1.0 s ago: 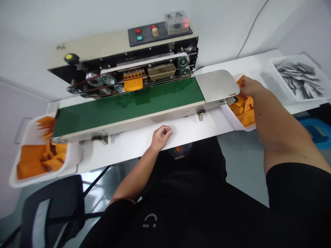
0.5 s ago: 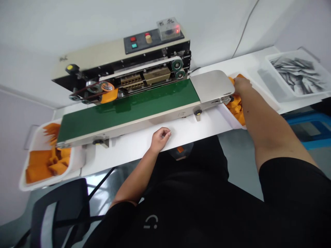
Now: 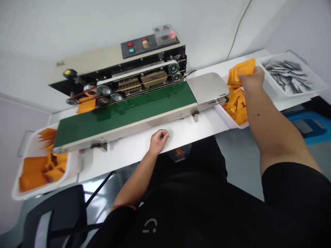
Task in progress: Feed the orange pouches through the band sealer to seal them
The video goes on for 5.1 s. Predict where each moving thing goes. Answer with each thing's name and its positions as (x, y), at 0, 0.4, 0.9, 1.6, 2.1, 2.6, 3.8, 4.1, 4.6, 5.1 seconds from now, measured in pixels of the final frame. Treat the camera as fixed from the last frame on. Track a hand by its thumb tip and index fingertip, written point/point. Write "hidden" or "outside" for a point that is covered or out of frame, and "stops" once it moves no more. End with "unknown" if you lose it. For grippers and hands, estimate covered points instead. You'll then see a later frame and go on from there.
stack of orange pouches: (227, 92) (224, 99) (170, 132) stops
orange pouch: hidden hidden hidden hidden hidden (174, 130) (167, 83) stops
orange pouch: hidden hidden hidden hidden hidden hidden hidden hidden (172, 131) (191, 99)
left hand: (168, 134)/(168, 135) (171, 138)/(170, 134) stops

